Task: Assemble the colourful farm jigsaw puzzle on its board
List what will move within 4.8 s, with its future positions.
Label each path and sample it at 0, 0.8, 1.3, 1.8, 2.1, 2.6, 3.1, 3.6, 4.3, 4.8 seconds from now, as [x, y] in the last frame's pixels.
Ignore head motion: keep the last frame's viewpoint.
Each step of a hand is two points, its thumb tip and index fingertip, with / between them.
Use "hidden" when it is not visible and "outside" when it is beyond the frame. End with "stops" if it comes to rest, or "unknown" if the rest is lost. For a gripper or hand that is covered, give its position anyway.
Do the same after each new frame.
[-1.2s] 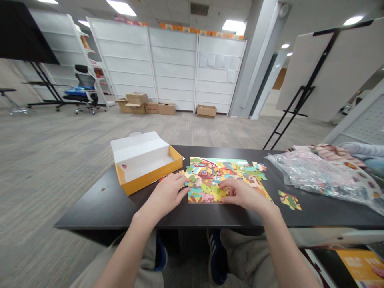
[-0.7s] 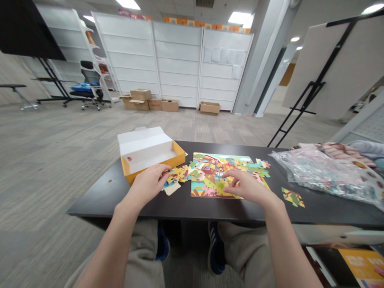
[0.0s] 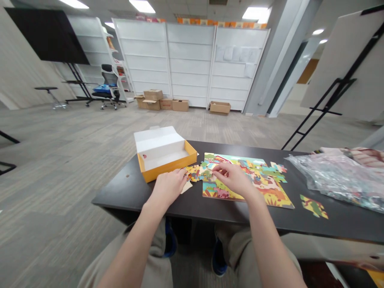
yellow puzzle piece with red and blue details: [174, 176] [169, 177] [169, 186] [163, 185] stops
yellow and blue puzzle piece: hidden hidden hidden hidden hidden hidden hidden [246, 175] [248, 169] [233, 164]
left hand: [185, 175]/[184, 175] [162, 183]/[162, 182] [175, 191]/[171, 186] [206, 179]/[205, 172] [204, 172]/[203, 169] [199, 173]/[197, 173] [198, 175]/[198, 174] [201, 176]/[201, 175] [202, 179]/[203, 179] [212, 190]/[208, 194]
right hand: [214, 172]/[212, 175] [215, 173]/[214, 177] [238, 164]/[236, 166] [255, 153]/[254, 154] [253, 158]/[256, 161] [245, 168]/[247, 172] [251, 172]/[253, 172] [244, 185]/[246, 175] [245, 173]/[244, 167] [236, 167]/[235, 160]

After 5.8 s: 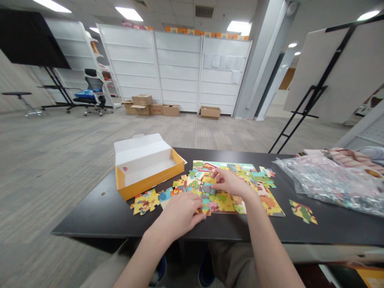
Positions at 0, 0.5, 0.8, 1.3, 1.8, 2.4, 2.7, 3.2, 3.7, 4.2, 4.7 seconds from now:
light blue, cream and green puzzle piece: hidden hidden hidden hidden [202, 175] [203, 174] [203, 174] [208, 173] [187, 176] [183, 183] [179, 185]
teal and green puzzle piece: [267, 182] [267, 182] [267, 182] [267, 182] [267, 182] [267, 182] [267, 182] [267, 182] [261, 177] [263, 178] [208, 201]
left hand: [205, 215]/[200, 216] [203, 213]/[197, 212] [204, 211]/[196, 211] [193, 185]/[192, 182] [201, 178]/[196, 174] [204, 178]/[196, 176] [202, 177]/[198, 176] [210, 180]/[208, 167] [184, 175]/[183, 167] [181, 183]/[182, 178] [203, 215]/[206, 199]
right hand: [213, 187]/[214, 180] [216, 186]/[214, 180] [215, 185]/[213, 179] [215, 184]/[214, 179] [217, 185]/[216, 181] [214, 183]/[215, 181] [217, 179]/[217, 179] [210, 177]/[209, 171] [260, 181]/[258, 175] [260, 183]/[259, 178] [216, 210]/[212, 200]

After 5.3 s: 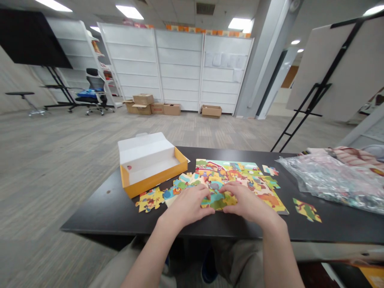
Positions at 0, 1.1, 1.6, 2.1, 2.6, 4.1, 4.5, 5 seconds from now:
yellow-green puzzle piece with brown branches: [307, 211] [307, 211] [307, 211] [307, 211] [307, 211] [307, 210] [244, 181] [221, 181]
left hand: [213, 212]/[210, 203] [211, 210]/[213, 202] [212, 210]/[212, 203] [212, 210]/[212, 203] [210, 210]/[212, 203] [209, 210]/[208, 199] [214, 208]/[212, 194] [216, 187]/[218, 183]
right hand: [224, 209]/[218, 195] [239, 210]/[228, 197] [238, 210]/[226, 197] [237, 212]/[226, 196] [244, 210]/[234, 193] [297, 209]/[297, 202] [247, 179]/[243, 174] [223, 186]/[219, 179]

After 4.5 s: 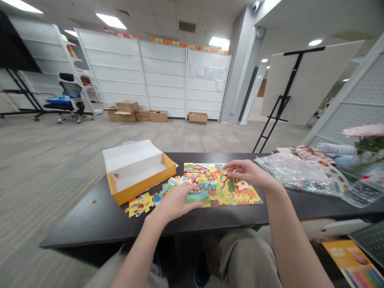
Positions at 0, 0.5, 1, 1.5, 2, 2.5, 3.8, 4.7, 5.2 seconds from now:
yellow-green puzzle piece with brown branches: [224, 178] [206, 179] [217, 195] [225, 194] [222, 194] [217, 194] [263, 187] hidden hidden
left hand: [201, 204]/[199, 193] [202, 185]/[204, 182] [211, 210]/[210, 196] [211, 207]/[210, 201] [206, 206]/[207, 198] [206, 207]/[208, 193] [208, 206]/[208, 201] [208, 206]/[209, 202] [208, 208]/[209, 199]
right hand: [227, 175]/[224, 172] [208, 184]/[205, 178] [212, 194]/[216, 192] [224, 194]/[220, 189] [223, 205]/[215, 187] [217, 207]/[211, 193] [266, 191]/[265, 188] [246, 177]/[251, 177] [245, 177]/[252, 176]

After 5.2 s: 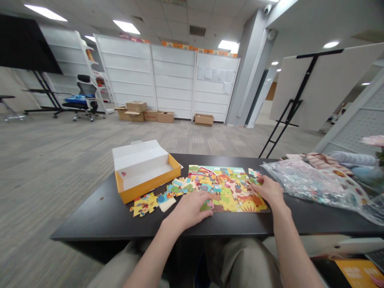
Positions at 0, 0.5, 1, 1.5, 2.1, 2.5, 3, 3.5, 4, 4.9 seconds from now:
lime green and yellow puzzle piece: [257, 180] [217, 203] [226, 200] [228, 203] stops
right hand: [252, 183]/[258, 183] [223, 211]/[216, 206] [225, 205]/[219, 196] [230, 211]/[223, 199] [229, 211]/[223, 202] [227, 212]/[221, 203] [241, 208]/[237, 194] [233, 209]/[228, 189] [237, 210]/[232, 197] [241, 209]/[239, 209]

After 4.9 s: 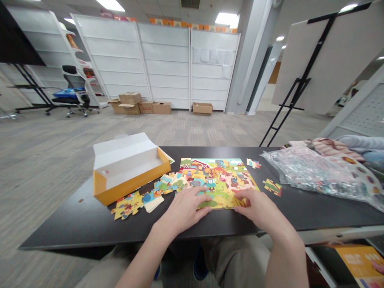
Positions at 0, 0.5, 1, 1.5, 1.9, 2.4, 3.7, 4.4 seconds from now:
left hand: [210, 209]/[212, 201] [188, 208]/[191, 190] [180, 208]/[182, 195] [180, 208]/[183, 194] [181, 208]/[184, 195] [181, 209]/[184, 195] [167, 190]/[159, 180] [163, 191]/[162, 182]
right hand: [237, 205]/[235, 205] [239, 193]/[237, 193] [261, 188]/[255, 190] [260, 193]/[257, 191] [259, 195]/[258, 193] [259, 192]/[259, 191] [180, 189]/[183, 181] [221, 177]/[221, 171]

